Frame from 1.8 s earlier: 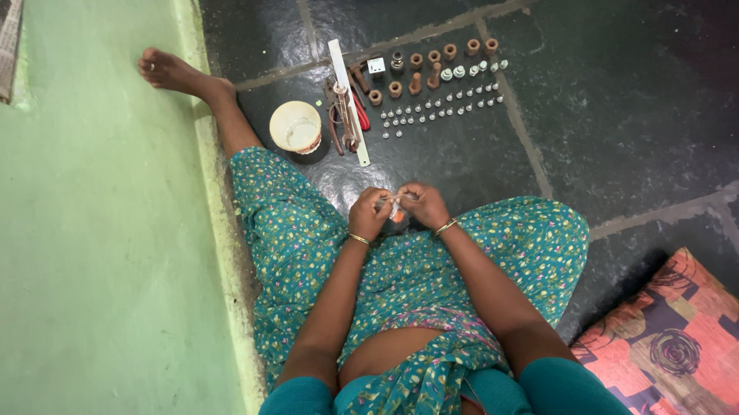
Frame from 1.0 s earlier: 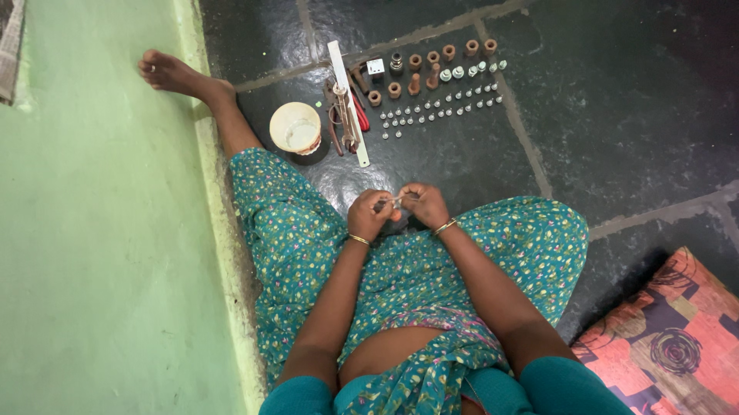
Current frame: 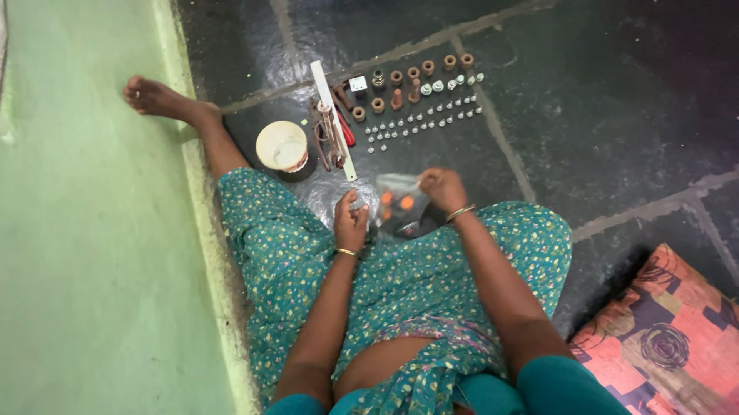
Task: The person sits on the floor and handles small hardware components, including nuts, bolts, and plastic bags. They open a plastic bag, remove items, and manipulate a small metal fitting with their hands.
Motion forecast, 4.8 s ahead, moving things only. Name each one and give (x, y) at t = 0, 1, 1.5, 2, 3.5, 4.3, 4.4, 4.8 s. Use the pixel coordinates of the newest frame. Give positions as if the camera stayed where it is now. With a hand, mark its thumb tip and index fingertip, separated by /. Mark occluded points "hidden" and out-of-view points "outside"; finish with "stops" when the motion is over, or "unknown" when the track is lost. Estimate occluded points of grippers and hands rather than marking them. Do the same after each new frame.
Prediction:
clear plastic zip bag of small parts: (400, 205) (546, 131) (549, 120) (572, 112) stops
left hand: (365, 206)/(353, 191) (402, 234)/(406, 221) (402, 256)/(409, 253) (403, 253)/(410, 250) (403, 177)/(403, 172) (399, 161)/(399, 156) stops
right hand: (421, 184)/(422, 183) (495, 143)/(502, 132) (488, 155)/(516, 139) (464, 165)/(495, 136) (455, 129)/(494, 100) (499, 89)/(519, 71) (497, 83)/(518, 66) (469, 43)/(481, 24)

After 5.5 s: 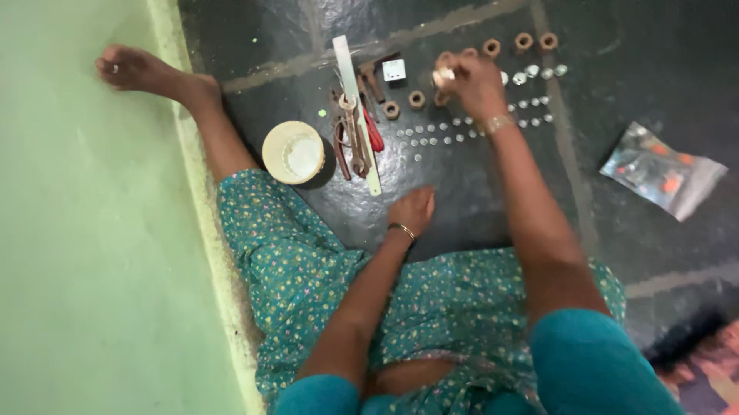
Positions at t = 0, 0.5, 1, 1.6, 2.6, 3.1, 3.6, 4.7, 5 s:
shiny metal fitting: (443, 77) (423, 216) (423, 207) (428, 211) (428, 213) stops
left hand: (430, 198)/(429, 190) (428, 243)/(423, 215) (415, 222)/(416, 214) (416, 228)/(419, 219) (417, 226)/(422, 220) (417, 229)/(422, 226) (417, 230)/(423, 227) (418, 230)/(421, 220) (416, 228)/(421, 220)
right hand: (445, 88)/(444, 79) (437, 209)/(433, 224) (437, 240)/(437, 232) (445, 239)/(440, 216) (443, 237)/(439, 218) (440, 249)/(443, 221) (436, 247)/(441, 216) (434, 242)/(441, 221) (438, 231)/(436, 232)

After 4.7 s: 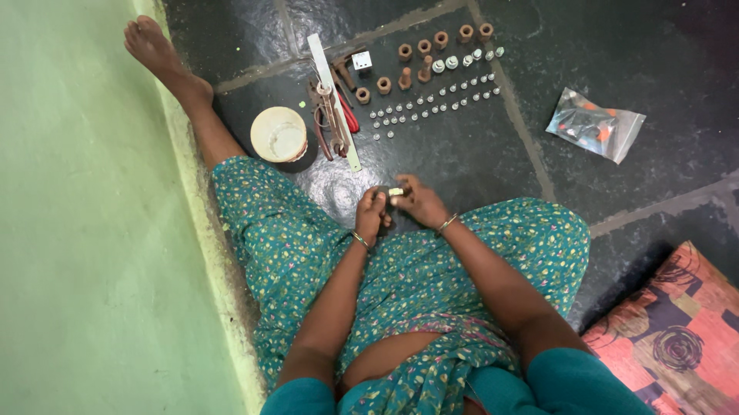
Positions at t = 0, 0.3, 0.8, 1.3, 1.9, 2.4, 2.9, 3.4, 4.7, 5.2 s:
left hand: (382, 195)/(385, 189) (380, 193)/(384, 188) (381, 195)/(383, 187) (385, 199)/(386, 184) (398, 210)/(392, 184) (391, 199)/(389, 190) (397, 208)/(383, 183) (398, 209)/(379, 181) (392, 207)/(387, 190) (388, 206)/(378, 183)
right hand: (398, 201)/(402, 183) (400, 190)/(399, 194) (399, 191)/(400, 204) (404, 186)/(404, 205) (406, 181)/(407, 194) (403, 182)/(406, 190) (405, 181)/(408, 189) (402, 186)/(406, 193) stops

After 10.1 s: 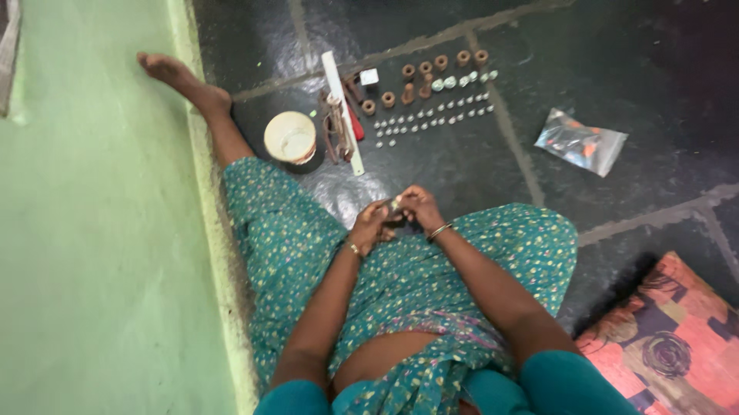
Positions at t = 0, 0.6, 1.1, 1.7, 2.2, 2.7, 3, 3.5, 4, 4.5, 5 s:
shiny metal fitting: (395, 204) (409, 195) (405, 195) (408, 195) (406, 194) (408, 195) (408, 194) (409, 194) (411, 198) stops
left hand: (388, 214)/(384, 199) (409, 208)/(401, 183) (401, 203)/(399, 184) (396, 188)/(417, 198) (411, 215)/(403, 188) (407, 212)/(399, 185) (410, 211)/(399, 187) (409, 212)/(403, 188) (411, 224)/(413, 210) (404, 193)/(415, 198) (369, 186)/(388, 191)
right hand: (399, 199)/(402, 201) (413, 185)/(415, 187) (406, 186)/(409, 187) (408, 184)/(410, 186) (408, 184)/(410, 186) (410, 185)/(412, 187) (412, 185)/(414, 187) (412, 185)/(413, 187) (412, 185)/(414, 188) (407, 190)/(411, 192) (407, 191)/(410, 194)

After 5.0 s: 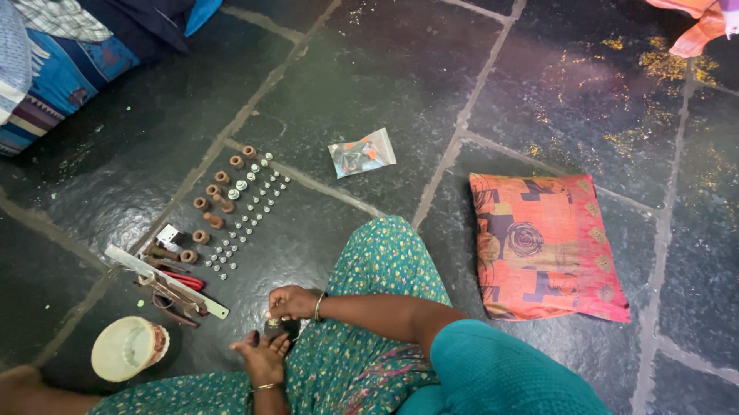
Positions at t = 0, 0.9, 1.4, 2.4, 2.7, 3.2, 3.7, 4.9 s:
shiny metal fitting: (274, 323) (268, 327) (257, 327) (258, 330) (260, 328) (253, 341) (257, 339) (224, 348)
left hand: (231, 342)/(257, 327) (256, 326)/(272, 323) (243, 331)/(260, 324) (261, 328)/(259, 325) (262, 327)/(263, 324) (251, 333)/(253, 326) (244, 334)/(246, 332) (204, 349)/(224, 343)
right hand: (266, 316)/(273, 315) (266, 321)/(266, 308) (270, 341)/(263, 325) (265, 327)/(275, 339) (275, 331)/(258, 314) (282, 328)/(250, 328) (283, 333)/(252, 316) (291, 343)/(276, 341)

